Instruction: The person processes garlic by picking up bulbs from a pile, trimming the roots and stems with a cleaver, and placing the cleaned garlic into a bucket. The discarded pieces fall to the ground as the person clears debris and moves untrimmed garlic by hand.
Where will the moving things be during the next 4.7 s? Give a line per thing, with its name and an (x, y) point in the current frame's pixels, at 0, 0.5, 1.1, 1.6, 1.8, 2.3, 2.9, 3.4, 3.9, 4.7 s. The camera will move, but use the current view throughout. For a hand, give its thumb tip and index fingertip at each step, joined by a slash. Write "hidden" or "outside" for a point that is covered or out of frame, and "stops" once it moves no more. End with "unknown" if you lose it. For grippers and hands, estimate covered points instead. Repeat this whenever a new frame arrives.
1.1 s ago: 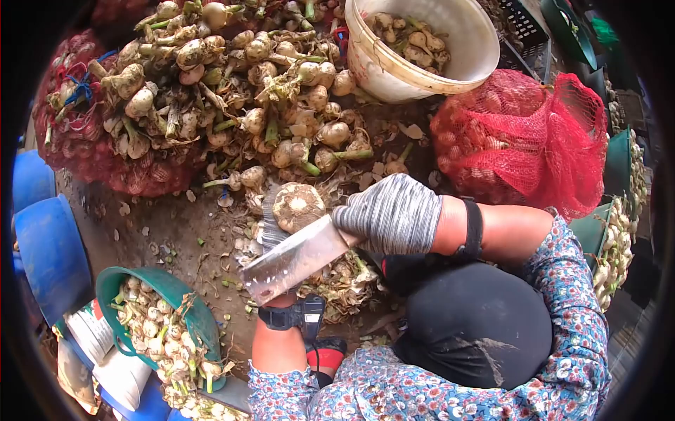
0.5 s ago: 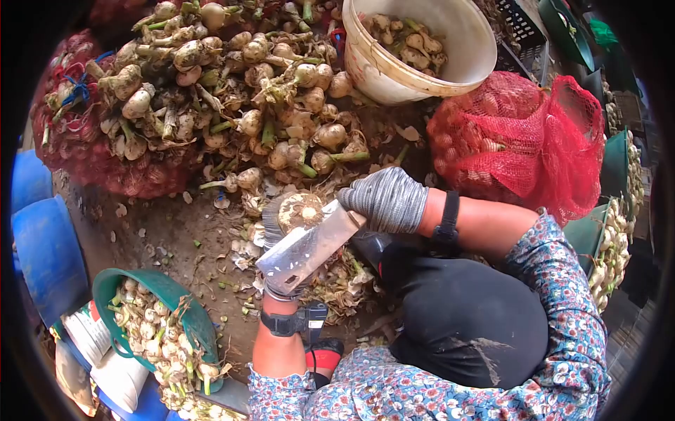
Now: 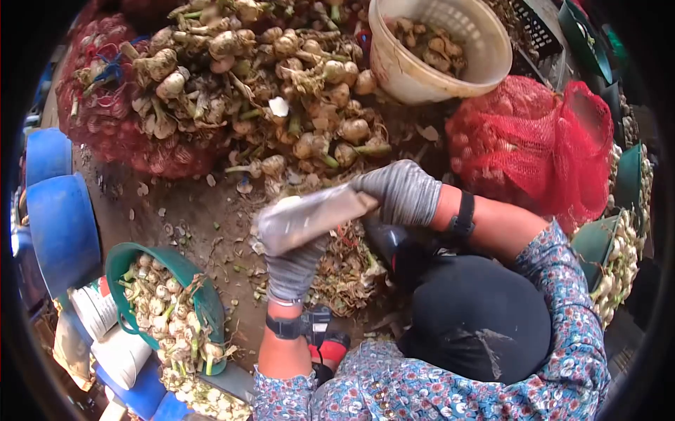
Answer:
steel cleaver: (314, 218) (334, 170) (339, 164) (317, 192) (298, 222) (320, 230) (328, 226) (373, 157) (373, 157) (349, 170)
large garlic bulb: (290, 207) (314, 234) hidden hidden hidden hidden hidden hidden hidden hidden
small garlic bulb with stem: (254, 168) (254, 168) (254, 168) (257, 177) (282, 193) (305, 203) (357, 126) (438, 24) hidden hidden
left hand: (308, 237)/(292, 216) (332, 247)/(302, 214) (230, 204)/(217, 186) (269, 183)/(258, 169) (291, 215)/(280, 191) (304, 240)/(307, 214) (326, 241)/(324, 221) (394, 66)/(368, 37) (245, 203)/(241, 195) (285, 163)/(262, 162)
right hand: (376, 204)/(364, 189) (381, 180)/(377, 169) (379, 179)/(378, 165) (370, 201)/(363, 184) (358, 207)/(350, 199) (377, 209)/(368, 197) (385, 208)/(368, 196) (390, 180)/(398, 173) (400, 182)/(402, 171) (375, 191)/(377, 178)

